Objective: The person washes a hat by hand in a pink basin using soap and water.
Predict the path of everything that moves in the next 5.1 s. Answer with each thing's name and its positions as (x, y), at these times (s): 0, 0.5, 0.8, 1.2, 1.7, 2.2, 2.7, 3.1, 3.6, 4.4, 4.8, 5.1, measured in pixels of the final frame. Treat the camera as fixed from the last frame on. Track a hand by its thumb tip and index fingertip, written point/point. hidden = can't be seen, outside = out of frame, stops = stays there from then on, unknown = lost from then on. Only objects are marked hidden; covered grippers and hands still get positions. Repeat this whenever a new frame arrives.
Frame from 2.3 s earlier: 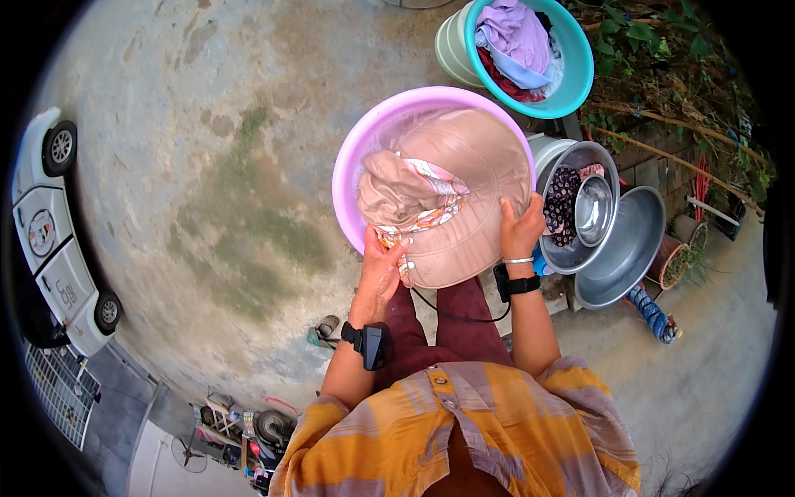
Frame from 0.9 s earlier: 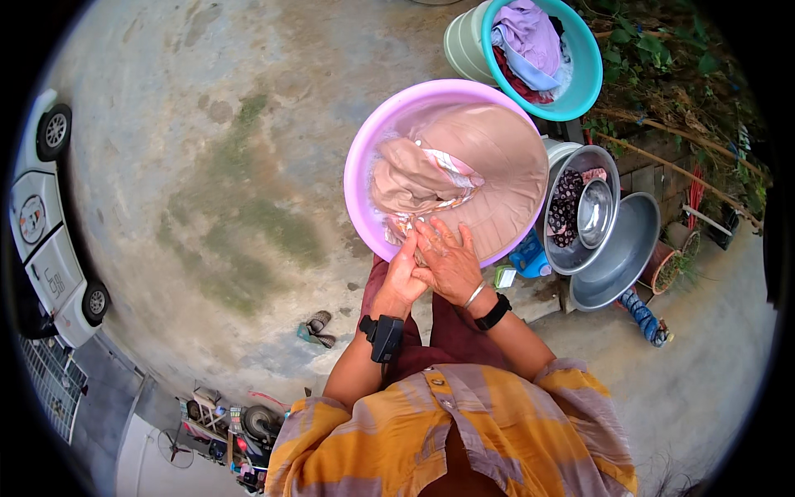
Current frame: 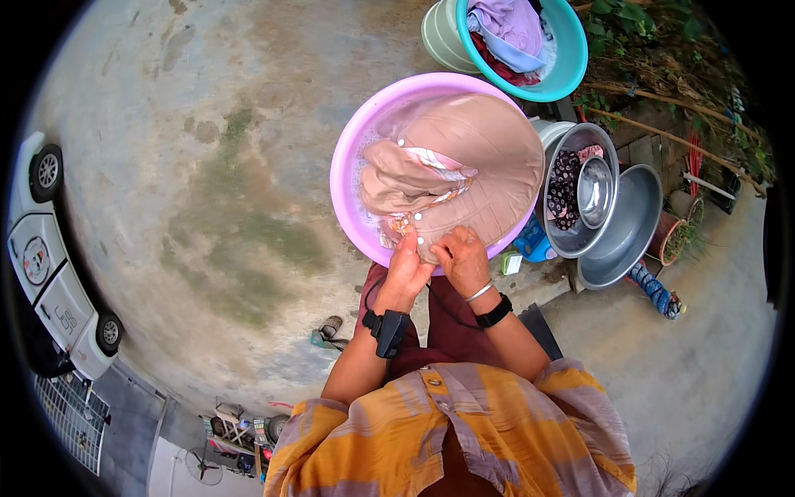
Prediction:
tan wide-brimmed hat with patterned fabric: (453, 171) (447, 174) (444, 170) (451, 172) (460, 176) (446, 187) (442, 198) (432, 208) (443, 221) (449, 209) (450, 208) (441, 220)
left hand: (407, 225)/(422, 219) (400, 229)/(414, 222) (401, 227)/(415, 220) (408, 227)/(423, 221) (444, 239)/(438, 226) (411, 257)/(397, 240) (412, 272)/(409, 256) (408, 253)/(397, 236) (374, 268)/(360, 261) (397, 238)/(395, 216) (377, 278)/(372, 228) (373, 248)/(388, 209)
right hand: (435, 253)/(443, 251) (418, 261)/(423, 260) (428, 248)/(434, 251) (437, 252)/(443, 251) (475, 242)/(477, 239) (440, 262)/(441, 257) (499, 158)/(507, 136) (453, 171)/(466, 121) (521, 216)/(524, 182) (538, 208)/(519, 176) (524, 196)/(521, 150) (528, 186)/(509, 157)

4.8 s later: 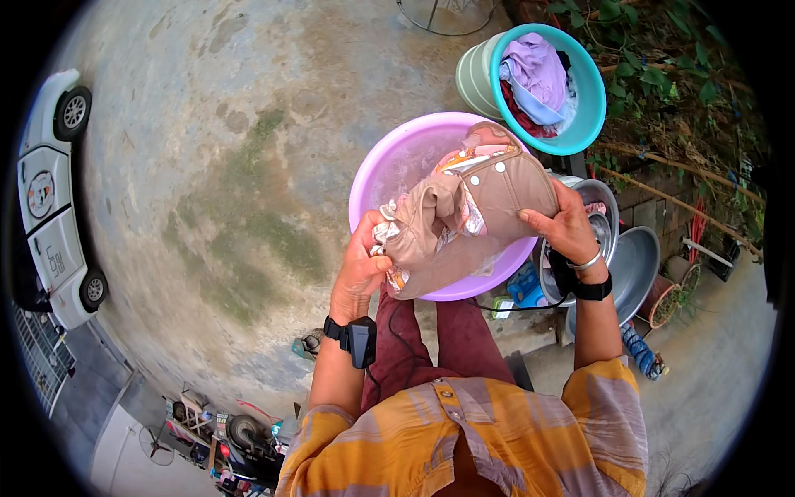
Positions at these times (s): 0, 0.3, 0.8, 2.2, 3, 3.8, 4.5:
tan wide-brimmed hat with patterned fabric: (462, 214) (453, 223) (445, 190) (471, 201) (460, 194) (464, 210) (466, 210)
left hand: (391, 258)/(393, 221) (393, 233)/(409, 209) (380, 210)/(370, 186) (416, 213)/(407, 206) (418, 236)/(416, 230) (430, 258)/(420, 243) (412, 254)/(403, 244)
right hand: (525, 215)/(527, 177) (529, 207)/(516, 180) (469, 212)/(474, 173) (459, 249)/(481, 213) (447, 257)/(468, 222) (457, 285)/(476, 253) (474, 246)/(483, 219)

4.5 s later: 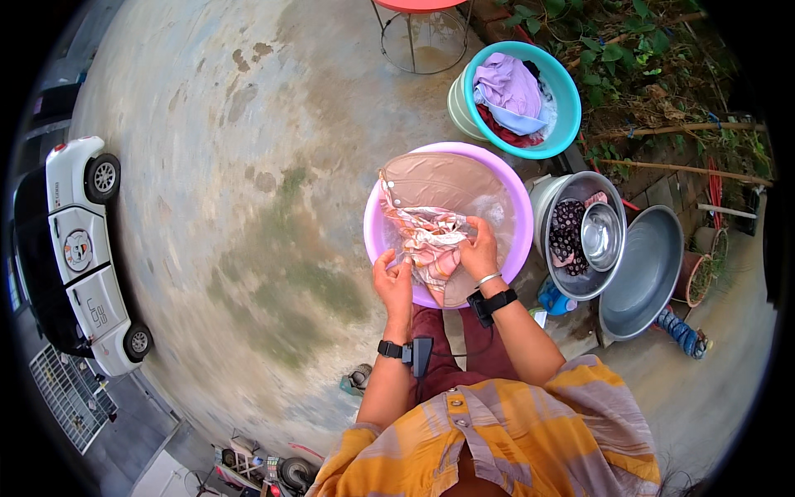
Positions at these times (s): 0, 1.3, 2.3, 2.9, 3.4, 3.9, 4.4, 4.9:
tan wide-brimmed hat with patterned fabric: (441, 217) (437, 220) (447, 233) (414, 212) (422, 215) (426, 212) (421, 207) (419, 207)
left hand: (405, 259)/(397, 252) (382, 243)/(403, 236) (412, 253)/(407, 247) (415, 263)/(410, 262) (402, 250)/(404, 244) (394, 241)/(398, 236) (384, 236)/(404, 230) (390, 238)/(403, 237)
right hand: (454, 245)/(457, 222) (439, 235)/(447, 226) (488, 228)/(466, 220) (445, 267)/(454, 236) (456, 241)/(441, 234) (457, 243)/(445, 233) (431, 241)/(426, 241) (387, 264)/(403, 270)

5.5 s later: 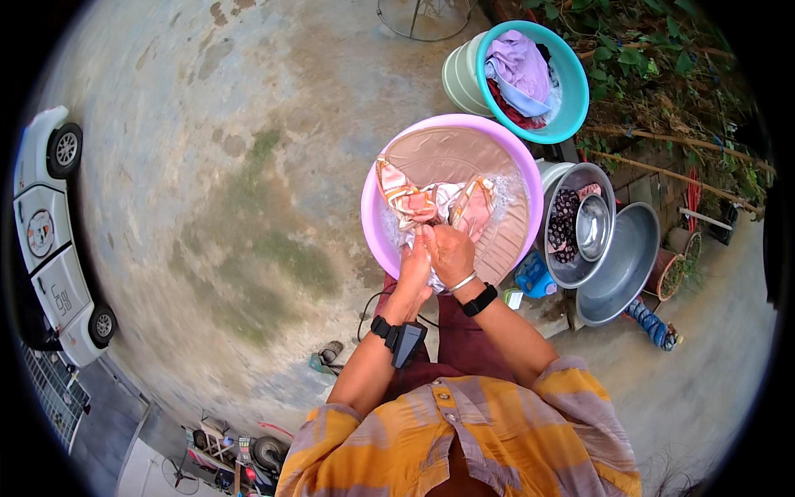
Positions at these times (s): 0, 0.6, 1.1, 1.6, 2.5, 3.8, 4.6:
left hand: (413, 227)/(432, 234) (416, 224)/(431, 232) (414, 233)/(419, 230) (423, 238)/(420, 225) (415, 223)/(423, 216) (420, 208)/(429, 201) (417, 214)/(422, 208)
right hand: (423, 236)/(429, 242) (429, 228)/(438, 241) (481, 210)/(469, 216) (435, 242)/(433, 226) (429, 239)/(436, 218) (440, 238)/(444, 217) (459, 210)/(468, 217)

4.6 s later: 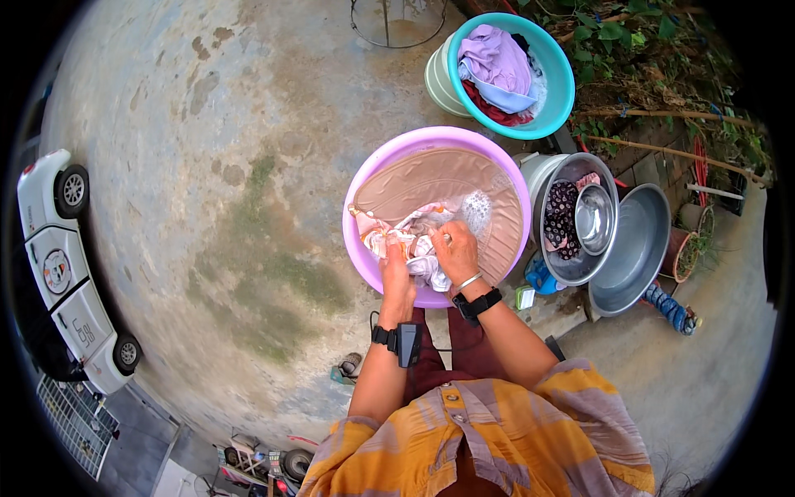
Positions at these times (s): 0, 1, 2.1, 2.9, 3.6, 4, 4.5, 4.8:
tan wide-brimmed hat with patterned fabric: (437, 214) (440, 208) (444, 235) (436, 237) (466, 298) (504, 463) outside hidden
left hand: (393, 241)/(400, 232) (421, 246)/(385, 215) (417, 271)/(410, 258) (425, 305)/(406, 294) (449, 391)/(431, 351) outside unknown
right hand: (430, 234)/(441, 240) (437, 266)/(436, 224) (484, 240)/(495, 204) (493, 234)/(507, 224) (533, 295)/(531, 278) (549, 433)/(542, 422) outside/(563, 494) (590, 468)/(578, 449)

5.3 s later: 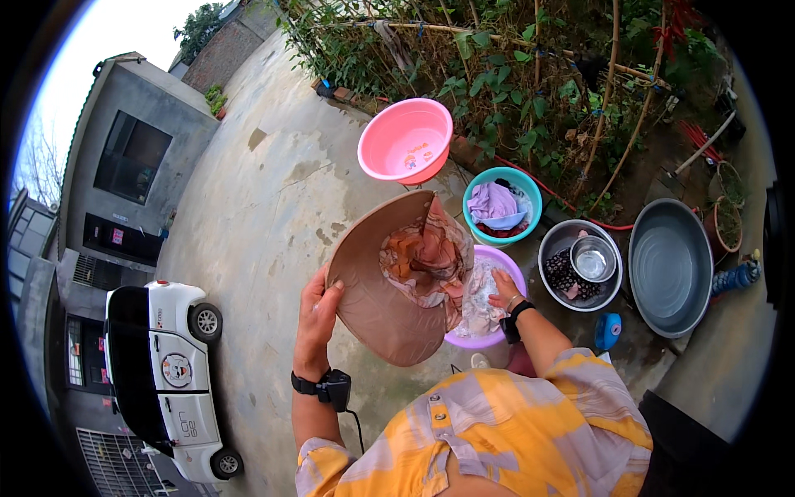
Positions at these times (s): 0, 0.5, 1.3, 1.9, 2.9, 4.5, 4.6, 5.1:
tan wide-brimmed hat with patterned fabric: (400, 273) (420, 275) (441, 281) (431, 277) (426, 215) (413, 155) stops
pale pink cloth: (479, 306) (479, 306) (479, 306) (479, 306) (479, 306) (479, 306) (479, 306) (466, 273)
left hand: (342, 285)/(346, 261) (383, 278)/(387, 260) (413, 293)/(415, 280) (426, 284)/(425, 270) (320, 303)/(326, 303) (449, 274)/(444, 278) (452, 273)/(445, 278) (454, 269)/(456, 271)
right hand: (492, 271)/(498, 272) (466, 251)/(445, 257) (464, 280)/(463, 266) (475, 275)/(476, 264) (360, 204)/(360, 197) (477, 276)/(490, 262) (476, 273)/(489, 259) (454, 279)/(459, 280)

